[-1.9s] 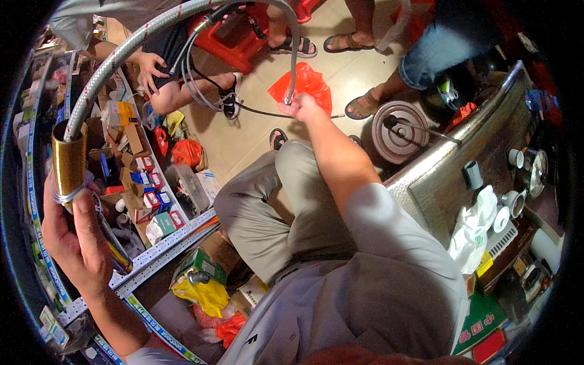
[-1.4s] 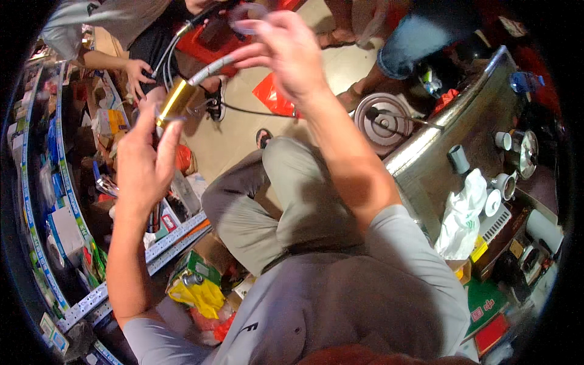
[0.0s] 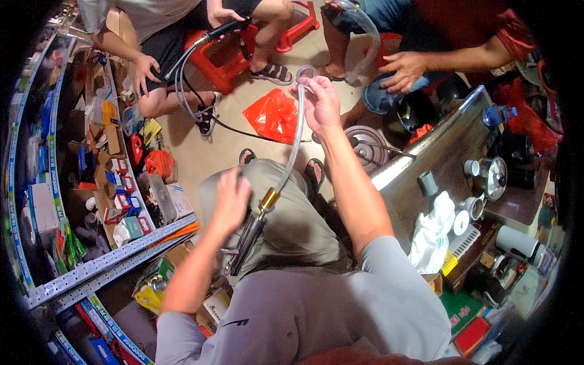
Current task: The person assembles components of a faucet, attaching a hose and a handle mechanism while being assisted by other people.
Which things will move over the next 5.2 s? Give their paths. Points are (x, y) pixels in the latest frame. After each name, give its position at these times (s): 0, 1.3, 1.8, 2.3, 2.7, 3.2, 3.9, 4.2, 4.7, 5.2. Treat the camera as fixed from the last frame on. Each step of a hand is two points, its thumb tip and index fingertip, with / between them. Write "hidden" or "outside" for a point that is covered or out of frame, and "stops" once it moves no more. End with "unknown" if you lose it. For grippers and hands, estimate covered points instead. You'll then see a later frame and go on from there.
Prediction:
chrome faucet with brass shank and braided hose: (269, 200) (272, 219) (273, 218) (275, 217) (269, 215) (270, 215) stops
gray plastic mounting sleeve: (427, 183) (427, 183) (427, 183) (427, 183) (427, 183) (434, 166) (306, 72) (284, 67) (277, 73) (267, 74)
translucent ring washer: (307, 74) (315, 70) (284, 72) (273, 75) hidden hidden hidden hidden hidden hidden
left hand: (249, 175)/(238, 170) (278, 67)/(279, 70) (277, 74)/(280, 74) (274, 62)/(277, 74) (261, 69)/(261, 77) (255, 69)/(255, 76) (256, 78)/(254, 84) (256, 80)/(254, 86) (268, 67)/(262, 71) (261, 71)/(255, 89)
right hand: (312, 81)/(312, 81) (317, 75)/(318, 75) (296, 68)/(296, 66) (280, 74)/(278, 69) (386, 122)/(389, 116) (430, 175)/(438, 167) (315, 69)/(309, 70) (296, 63)/(290, 65) (277, 72)/(283, 65) (299, 54)/(298, 53)

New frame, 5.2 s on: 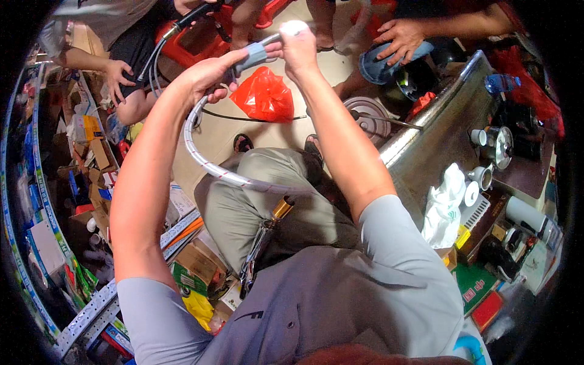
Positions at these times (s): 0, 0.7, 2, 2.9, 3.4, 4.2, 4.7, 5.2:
chrome faucet with brass shank and braided hose: (283, 209) (270, 206) (268, 199) (275, 206) stops
gray plastic mounting sleeve: (253, 56) (186, 87) (180, 81) (187, 83) (214, 76) (225, 78) (230, 91) (249, 96)
long clear plastic bag: (358, 26) hidden outside (315, 3) (270, 44) (275, 54) (273, 78) (268, 87)
left hand: (246, 53)/(241, 74) (172, 88)/(171, 119) (175, 84)/(182, 96) (186, 87)/(184, 98) (203, 74)/(206, 92) (212, 62)/(223, 92) (224, 72)/(232, 102) (247, 89)/(237, 96)
right hand: (285, 28)/(284, 28) (352, 85)/(359, 62) outside (344, 10)/(339, 6) (306, 32)/(308, 42) (302, 52)/(312, 64) (295, 68)/(302, 75) (291, 87)/(287, 80)

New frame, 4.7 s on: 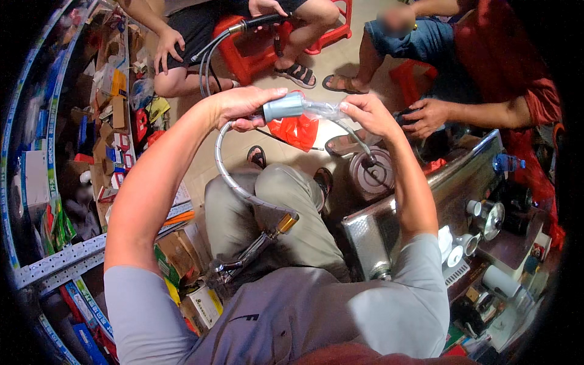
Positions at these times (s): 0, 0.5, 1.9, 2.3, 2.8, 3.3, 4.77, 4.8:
gray plastic mounting sleeve: (283, 107) (296, 117) (302, 107) (290, 109) (287, 115) hidden hidden hidden
long clear plastic bag: (328, 111) (330, 118) (327, 123) (315, 121) (312, 127) (281, 99) (301, 78) (302, 79)
left hand: (284, 88)/(279, 116) (299, 110)/(285, 113) (265, 80)/(271, 83) (261, 91)/(263, 102) (261, 106)/(265, 110) (266, 89)/(271, 98) (217, 18)/(233, 20) (217, 21)/(234, 22)
right hand: (342, 106)/(343, 114) (334, 122)/(331, 115) (328, 122)/(316, 114) (317, 122)/(304, 114) (317, 106)/(321, 86) (298, 114)/(296, 103) (330, 126)/(333, 109) (326, 126)/(331, 105)

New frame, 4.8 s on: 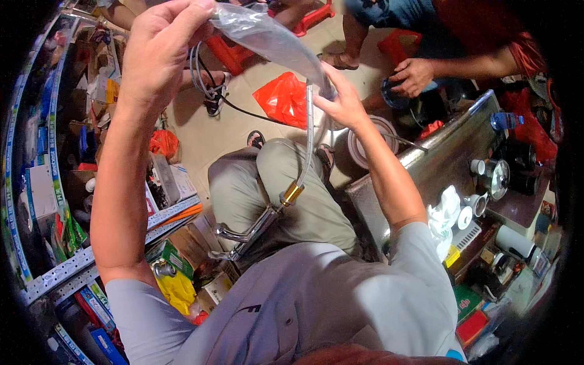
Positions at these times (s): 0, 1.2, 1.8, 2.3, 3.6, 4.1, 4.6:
chrome faucet with brass shank and braided hose: (292, 193) (216, 140) (222, 94) (239, 106) (214, 87) (168, 90) (94, 108)
long clear plastic bag: (283, 49) (237, 77) (234, 46) (196, 54) (292, 26) (279, 45) (208, 86)
left hand: (196, 7)/(211, 7) (225, 140)/(221, 149) (236, 95)/(227, 106) (253, 114)/(256, 107) (203, 112)/(197, 89) (171, 102)/(165, 80) (97, 121)/(91, 104)
right hand: (315, 94)/(317, 74) (269, 86)/(270, 84) (260, 60)/(254, 59) (234, 70)/(241, 61) (296, 33)/(284, 43) (290, 58)/(285, 67) (222, 102)/(219, 91)

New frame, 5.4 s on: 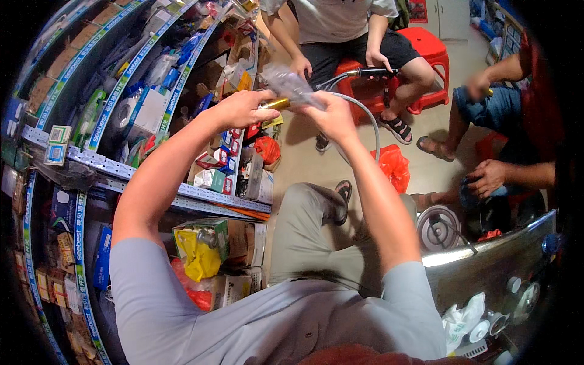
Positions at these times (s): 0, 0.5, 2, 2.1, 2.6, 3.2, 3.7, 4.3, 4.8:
chrome faucet with brass shank and braided hose: (275, 105) (266, 108) (273, 115) (274, 117) (278, 120) (297, 124) (298, 128) (316, 140) (316, 140)
long clear plastic bag: (297, 89) (317, 98) (339, 115) (339, 117) (341, 121) (334, 126) (336, 132) (333, 136) (337, 140)
left hand: (276, 114)/(268, 104) (268, 118)/(266, 105) (269, 121)/(266, 116) (270, 122)/(267, 117) (273, 129)/(274, 117) (291, 132)/(288, 120) (296, 134)/(297, 126) (318, 146)/(310, 140) (316, 150)/(313, 141)
right hand: (304, 109)/(306, 99) (316, 120)/(319, 104) (345, 125)/(347, 127) (346, 127)/(348, 130) (347, 132)/(350, 134) (344, 138)/(347, 138) (344, 145)/(346, 147) (340, 149)/(341, 145) (344, 154)/(341, 146)

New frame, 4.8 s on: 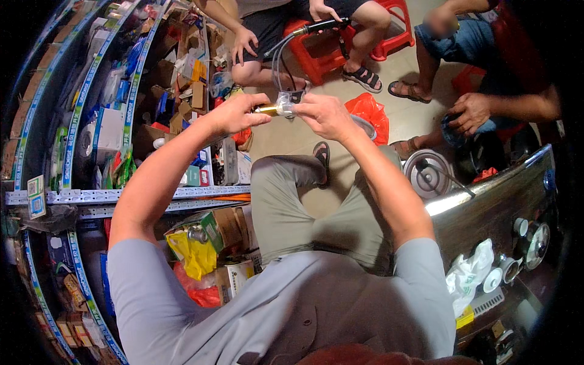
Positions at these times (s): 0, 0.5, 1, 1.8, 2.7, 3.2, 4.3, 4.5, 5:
chrome faucet with brass shank and braided hose: (267, 109) (275, 111) (280, 116) (265, 117) (276, 125) (284, 127) (247, 118) (237, 94) (208, 41)
long clear plastic bag: (289, 103) (293, 103) (297, 113) (295, 115) (296, 123) (297, 127) (213, 87) (264, 68) outside
left hand: (269, 119)/(266, 111) (274, 119)/(272, 105) (278, 131)/(271, 110) (264, 127)/(252, 123) (260, 138)/(267, 127) (265, 134)/(258, 124) (259, 135)/(267, 119) (237, 112)/(249, 85) (211, 57)/(179, 47)
right hand: (301, 116)/(296, 109) (298, 109)/(315, 108) (291, 126)/(293, 107) (304, 128)/(299, 110) (296, 133)/(312, 125) (280, 137)/(285, 123) (245, 101)/(237, 89) (282, 84)/(285, 77) (216, 6)/(214, 9)

